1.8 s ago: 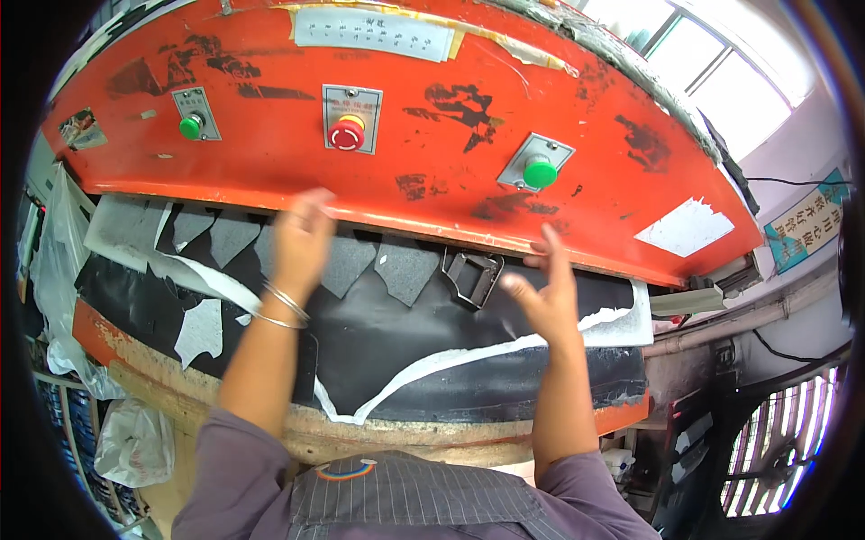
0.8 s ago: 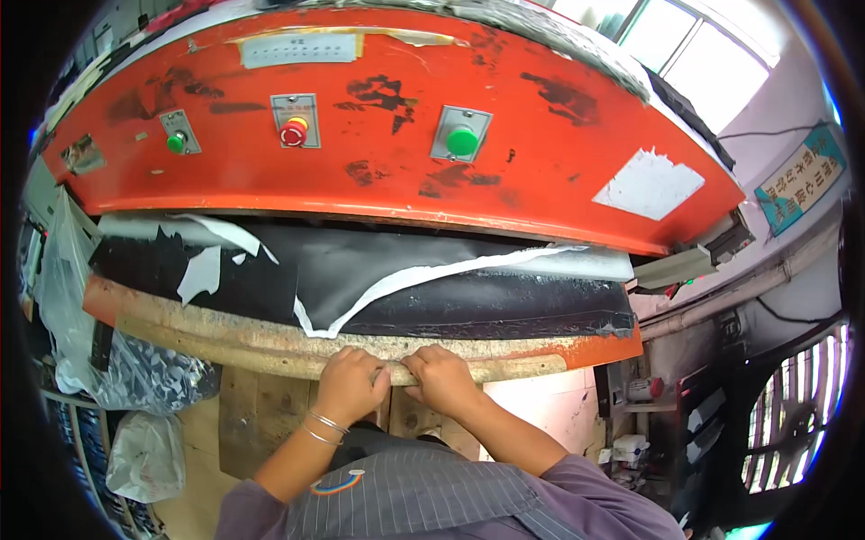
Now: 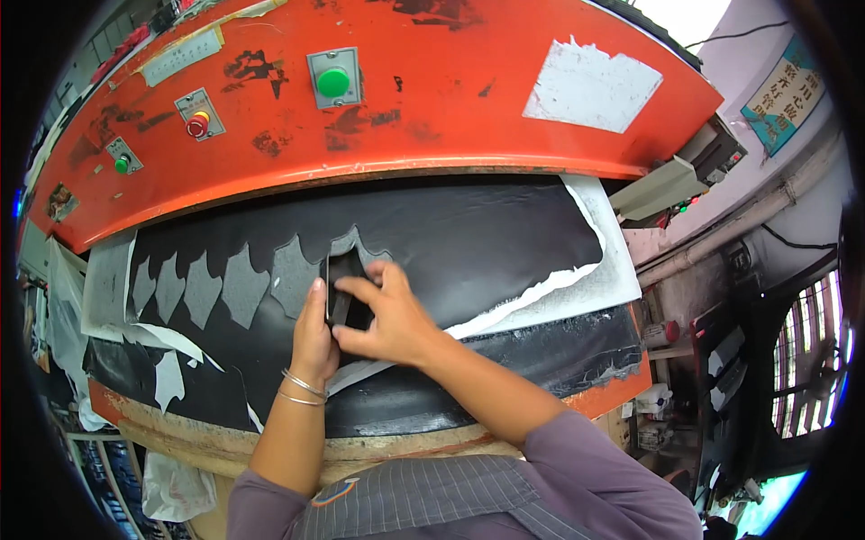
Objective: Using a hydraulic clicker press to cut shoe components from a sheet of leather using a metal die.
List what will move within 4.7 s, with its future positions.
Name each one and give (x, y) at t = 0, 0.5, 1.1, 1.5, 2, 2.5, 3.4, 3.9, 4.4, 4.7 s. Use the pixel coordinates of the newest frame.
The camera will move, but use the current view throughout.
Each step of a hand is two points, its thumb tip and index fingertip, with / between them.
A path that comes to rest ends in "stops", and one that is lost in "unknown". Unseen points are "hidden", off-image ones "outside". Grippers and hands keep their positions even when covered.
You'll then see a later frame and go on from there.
angular metal cutting die: (347, 290) (371, 402) (428, 270) (435, 270) (403, 287) (406, 255) (412, 211) (450, 320) (497, 247) (499, 256)
sliding press table with wooden handle: (378, 439) (378, 439) (378, 439) (378, 439) (378, 439) (378, 439) (375, 395) (426, 440) stops
left hand: (318, 289)/(344, 279) (348, 393)/(360, 376) (372, 315)/(355, 286) (389, 295)/(386, 271) (202, 265)/(206, 259) (169, 297)/(176, 300) (372, 376)/(373, 377) (423, 306)/(454, 302) (395, 350)/(343, 308) (471, 301)/(454, 263)
right hand: (346, 333)/(347, 281) (391, 445)/(365, 410) (429, 315)/(431, 269) (445, 333)/(448, 282) (409, 320)/(432, 242) (335, 333)/(359, 298) (397, 282)/(406, 232) (459, 369)/(444, 328) (492, 288)/(495, 250) (501, 306)/(509, 255)

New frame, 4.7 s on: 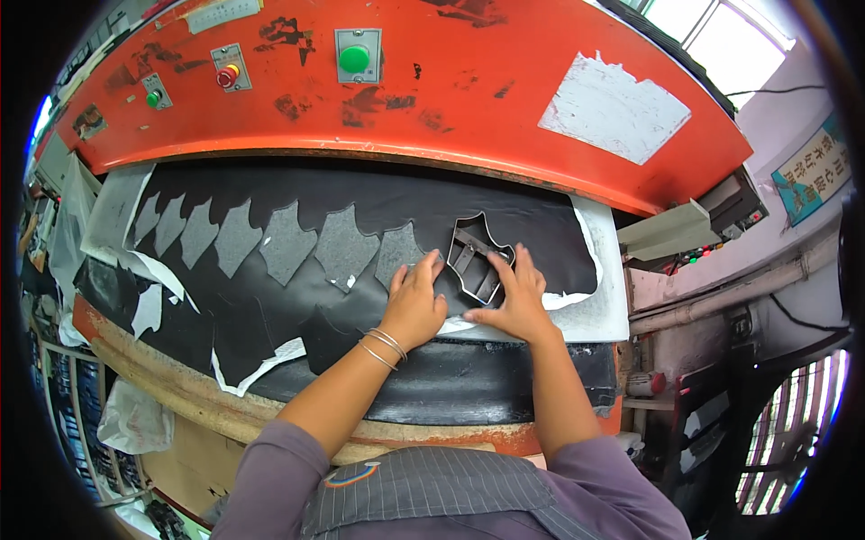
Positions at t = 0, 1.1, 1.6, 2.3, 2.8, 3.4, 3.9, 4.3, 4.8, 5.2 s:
angular metal cutting die: (478, 259) hidden hidden (477, 214) (495, 316) (537, 244) (535, 236) (544, 185) hidden hidden
sliding press table with wooden handle: (358, 429) (358, 429) (330, 323) (388, 411) stops
left hand: (438, 297)/(430, 255) (146, 153)/(143, 138) (357, 355)/(358, 345) (422, 257)/(425, 250) (414, 315)/(429, 315) (502, 284)/(496, 236) (496, 274)/(493, 229) (234, 141)/(218, 128) (159, 114)/(145, 106) (207, 184)/(208, 171)
right hand: (468, 310)/(489, 261) (313, 128)/(346, 110) (382, 368)/(377, 345) (450, 251)/(464, 219) (486, 345)/(485, 307) (535, 298)/(548, 247) (540, 293)/(549, 234) (449, 197)/(469, 155) (345, 79)/(378, 63) (369, 249)/(389, 222)

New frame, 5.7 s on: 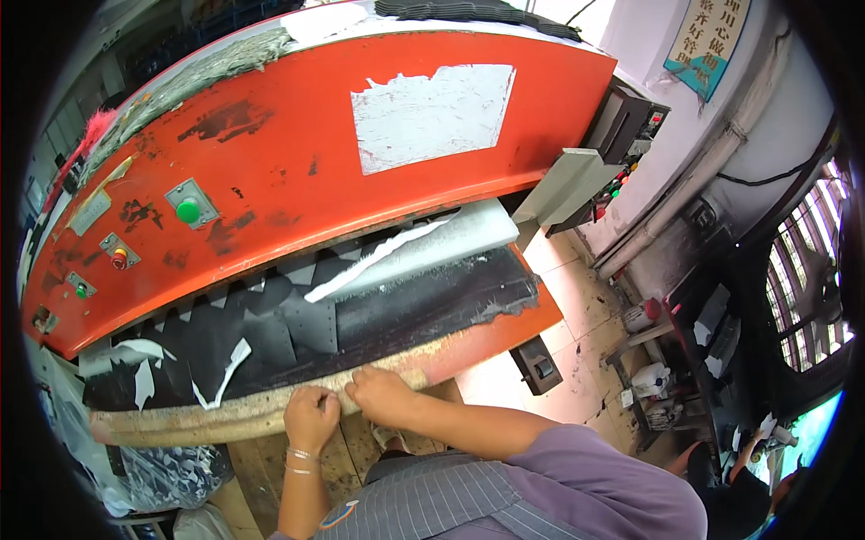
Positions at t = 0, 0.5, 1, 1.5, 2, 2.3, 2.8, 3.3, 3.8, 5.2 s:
angular metal cutting die: hidden (404, 247) (443, 332) (463, 250) (475, 255) (465, 257) (493, 374) (463, 455) hidden hidden
sliding press table with wooden handle: (318, 391) (408, 464) stops
bunch of cut black leather pieces: hidden hidden (463, 376) (415, 379) (419, 390) (410, 408) (352, 459) (237, 464) (192, 452) (206, 463)
left hand: (331, 396)/(329, 398) (363, 340)/(367, 335) (417, 334)/(435, 336) (397, 362)/(367, 335) (427, 385)/(413, 345) (430, 388)/(416, 352) (335, 454)/(294, 448) (247, 472)/(240, 474) (196, 459)/(186, 451) (179, 457)/(181, 451)
right hand: (363, 402)/(358, 393) (393, 287)/(392, 253) (457, 359)/(437, 345) (463, 282)/(467, 250) (490, 298)/(487, 236) (490, 297)/(483, 249) (533, 391)/(517, 367) (443, 450)/(419, 410) (351, 416)/(336, 367) (246, 484)/(220, 436)

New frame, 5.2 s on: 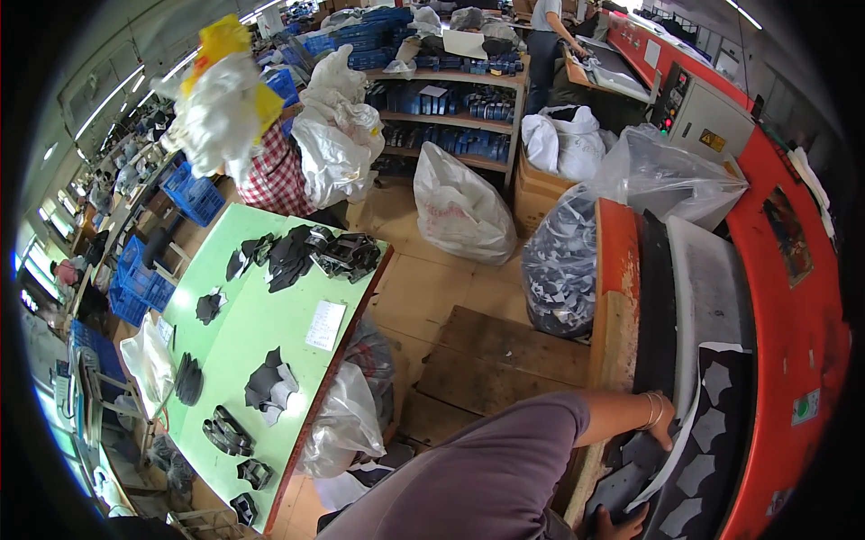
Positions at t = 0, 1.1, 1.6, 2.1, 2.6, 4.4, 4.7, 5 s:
black leather sheet with white edge: (703, 452) (703, 452) (703, 452) (703, 452) (703, 452) (703, 452) (619, 488) (621, 484)
bunch of cut black leather pieces: (635, 466) (595, 535) (433, 480) (265, 397) (279, 386) hidden hidden hidden
left hand: (663, 450)/(654, 423) outside/(607, 526) (414, 487)/(435, 468) (259, 400)/(265, 395) (271, 409)/(267, 405) (715, 435)/(713, 423) (711, 443)/(727, 431) (703, 445)/(722, 428)
right hand: (599, 510)/(646, 506) outside/(623, 526) (468, 486)/(471, 475) (328, 435)/(330, 433) (398, 451)/(406, 445) outside outside (685, 532)/outside

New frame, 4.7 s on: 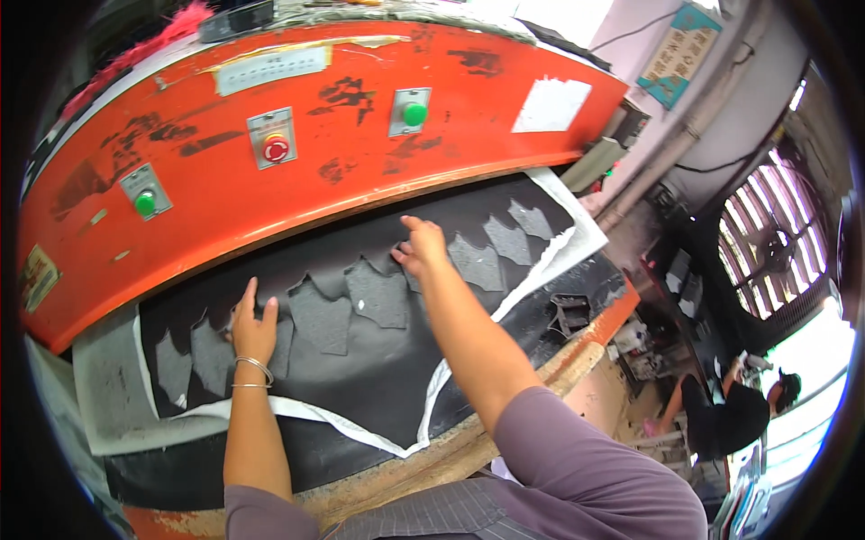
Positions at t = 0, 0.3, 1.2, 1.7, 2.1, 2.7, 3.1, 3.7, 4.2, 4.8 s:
angular metal cutting die: (569, 315) (569, 315) (569, 315) (577, 321) (561, 324) (324, 339) (317, 335) (320, 335) (314, 319) (300, 315)
black leather sheet with white edge: (365, 317) (356, 317) (372, 299) (369, 312) (371, 322) (353, 311) (338, 308) stops
left hand: (266, 302)/(244, 277) (274, 302)/(244, 277) (286, 277)/(264, 265) (288, 341)/(263, 336) (294, 331)/(275, 336) (263, 321)/(246, 316) (275, 360)/(264, 338) (276, 338)/(270, 319) (272, 332)/(269, 306) (272, 334)/(270, 303)
right hand: (398, 218)/(415, 219) (386, 232)/(404, 211) (456, 263)/(444, 238) (597, 348)/(580, 299) (585, 349)/(583, 321) (330, 376)/(347, 346) (344, 370)/(322, 291) (343, 378)/(327, 302) (342, 359)/(327, 284) (342, 345)/(319, 284)

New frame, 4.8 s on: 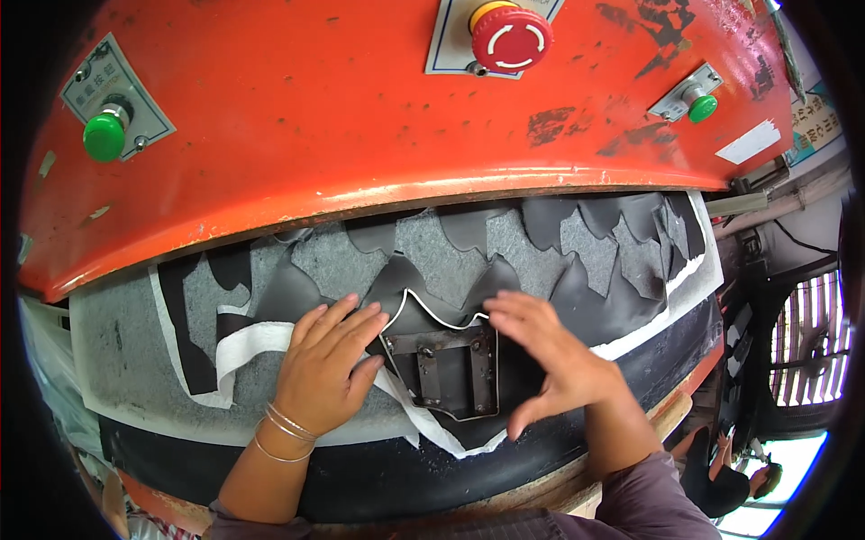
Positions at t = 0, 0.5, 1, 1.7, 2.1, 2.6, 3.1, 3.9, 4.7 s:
angular metal cutting die: (439, 358) (453, 400) (426, 355) (465, 399) (531, 499) (563, 513) stops
black leather sheet with white edge: (446, 297) (446, 297) (446, 297) (446, 297) (446, 297) (446, 297) (446, 297) (446, 297) (484, 286)
left hand: (373, 359)/(379, 317) (361, 350)/(344, 296) (364, 353)/(349, 301) (366, 350)/(366, 316) (395, 347)/(360, 329) (462, 264)/(434, 244) (359, 319)/(357, 278) (427, 297)/(404, 279) (351, 273)/(336, 264)
right hand: (498, 413)/(486, 320) (468, 343)/(458, 331) (491, 349)/(490, 355) (525, 381)/(525, 374) (570, 452)/(567, 444) (614, 435)/(611, 423) (734, 353)/(737, 305) unknown

